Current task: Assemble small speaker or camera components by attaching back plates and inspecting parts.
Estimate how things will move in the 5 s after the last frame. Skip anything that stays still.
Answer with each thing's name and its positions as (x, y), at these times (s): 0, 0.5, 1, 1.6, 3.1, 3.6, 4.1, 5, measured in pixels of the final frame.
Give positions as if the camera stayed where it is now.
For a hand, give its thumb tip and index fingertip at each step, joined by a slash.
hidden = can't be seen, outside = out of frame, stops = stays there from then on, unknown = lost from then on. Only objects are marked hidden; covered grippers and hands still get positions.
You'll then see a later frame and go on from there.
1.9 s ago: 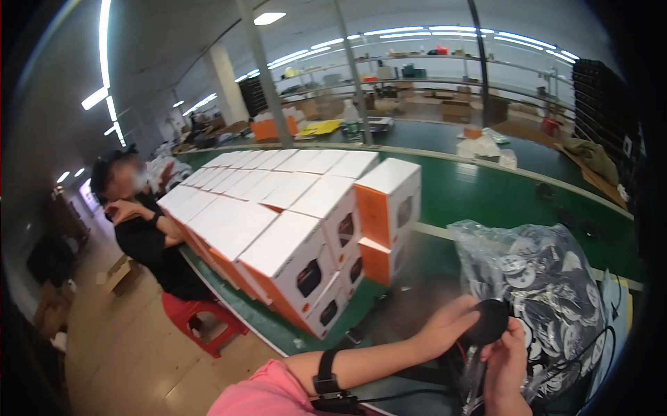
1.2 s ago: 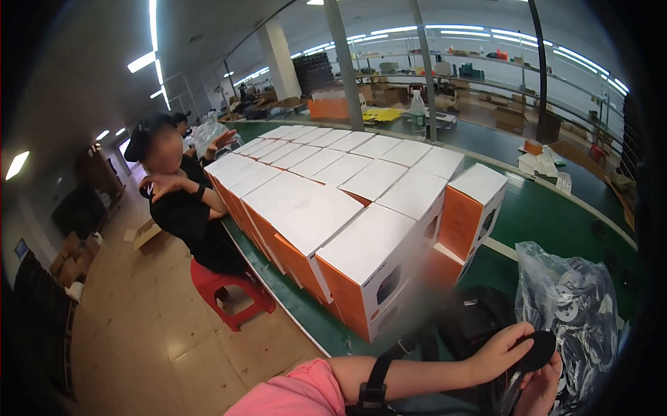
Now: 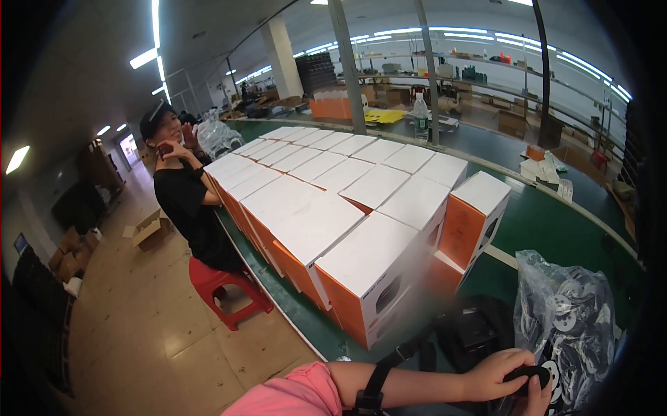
black round back plate: (529, 379) (527, 376) (509, 368) (498, 366) (502, 383) (503, 383) hidden hidden
left hand: (521, 380)/(528, 365) (523, 373)/(530, 362) (509, 369)/(509, 363) (501, 358)/(503, 353) (506, 375)/(506, 373) (508, 377)/(508, 375) unknown
right hand: (534, 376)/(534, 367) (549, 373)/(536, 366) (522, 374)/(516, 361) (514, 369)/(511, 359) unknown

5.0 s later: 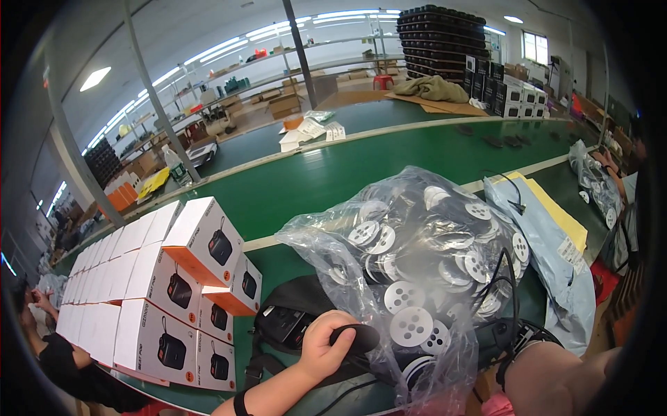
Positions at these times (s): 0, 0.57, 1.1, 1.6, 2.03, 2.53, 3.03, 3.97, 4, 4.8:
black round back plate: hidden (356, 339) (362, 332) (345, 297) (350, 303) (352, 301) (349, 299) (312, 309) (313, 310) (342, 300)

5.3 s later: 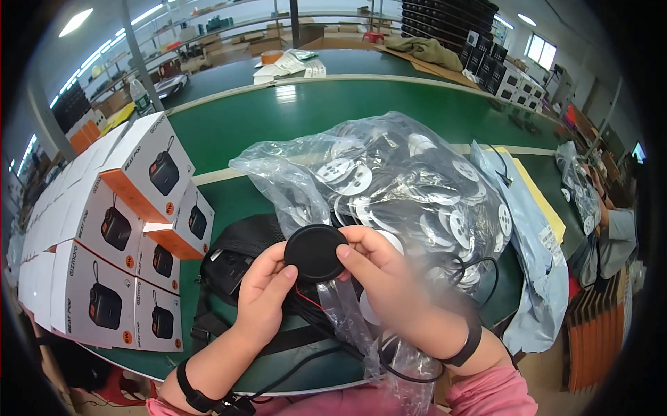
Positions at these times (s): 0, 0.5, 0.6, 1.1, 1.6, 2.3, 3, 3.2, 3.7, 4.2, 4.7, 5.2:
black round back plate: (316, 253) (321, 259) (318, 256) (306, 251) (296, 248) hidden hidden hidden hidden hidden (270, 333) (286, 239)
left hand: (292, 269)/(301, 242) (301, 276)/(306, 241) (298, 272)/(302, 240) (285, 260)/(289, 232) (271, 253)/(284, 238) (387, 374)/(389, 360) (384, 382)/(394, 376) (387, 372)/(390, 367) (389, 368)/(432, 362) (362, 382)/(357, 376) (230, 286)/(265, 285) (267, 238)/(270, 218)
right hand: (341, 250)/(330, 239) (346, 250)/(330, 243) (346, 246)/(326, 240) (402, 301)/(410, 281) (387, 274)/(386, 229) outside (461, 284)/(470, 275) (450, 267)/(462, 269) (467, 259)/(475, 258) (403, 319)/(418, 318) (422, 328)/(423, 310) (336, 280)/(333, 271)

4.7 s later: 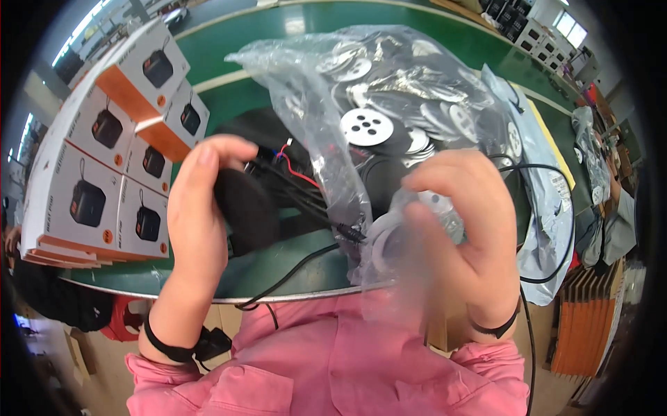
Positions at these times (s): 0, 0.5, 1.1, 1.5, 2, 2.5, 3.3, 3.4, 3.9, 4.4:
black round back plate: (246, 207) (274, 113) (323, 156) (339, 147) (348, 151) (335, 143) (339, 148) stops
left hand: (205, 147)/(245, 153) (253, 111)/(259, 94) (306, 155)/(310, 136) (324, 149)/(328, 125) (331, 153)/(331, 123) (326, 152)/(320, 125) (329, 157)/(328, 117) stops
right hand: (422, 210)/(423, 182) (325, 153)/(323, 144) (342, 174)/(330, 139) (364, 139)/(354, 141) (361, 145)/(353, 127) (362, 145)/(349, 137) (355, 153)/(343, 149) stops

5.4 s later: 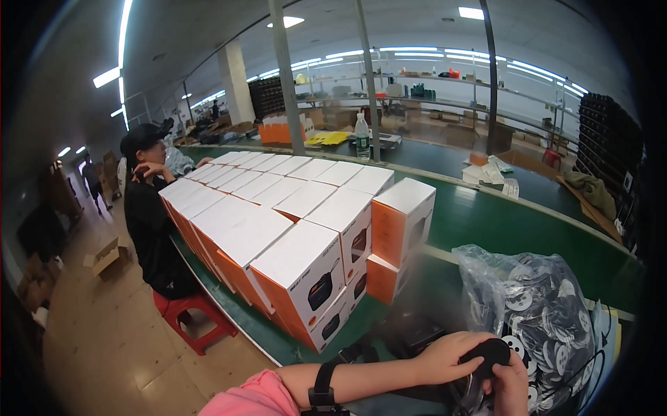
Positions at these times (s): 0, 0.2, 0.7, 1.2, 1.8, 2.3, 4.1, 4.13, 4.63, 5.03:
left hand: (477, 360)/(493, 334) (478, 361)/(494, 335) (480, 361)/(493, 334) (471, 359)/(479, 347) (467, 357)/(472, 350) (470, 358)/(482, 351) (468, 369)/(480, 358) (468, 370)/(479, 359) (466, 366)/(479, 357) (468, 369)/(481, 353)
right hand: (496, 366)/(491, 356) (496, 365)/(491, 355) (502, 361)/(492, 352) (510, 354)/(494, 360) (495, 361)/(492, 350) (497, 361)/(512, 346) (485, 370)/(492, 362) (485, 369)/(491, 363) (499, 361)/(503, 348) (488, 369)/(486, 356)

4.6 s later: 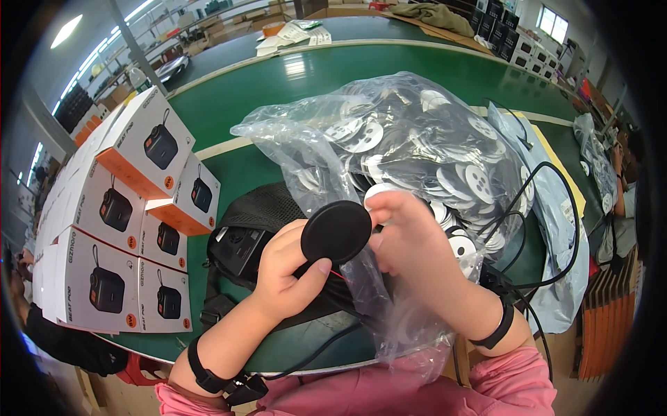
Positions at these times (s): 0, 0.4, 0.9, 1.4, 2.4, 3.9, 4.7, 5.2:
black round back plate: (336, 233) (339, 238) (340, 243) (343, 246) (346, 244) (346, 245) (345, 242) (337, 242)
left hand: (329, 264)/(340, 242) (337, 264)/(338, 236) (338, 262)/(340, 240) stops
right hand: (373, 234)/(370, 212) (363, 253)/(350, 236) (358, 255)/(344, 235) (359, 256)/(346, 245) (358, 256)/(344, 242) (359, 255)/(345, 244) (365, 258)/(350, 243) (376, 247)/(350, 237)

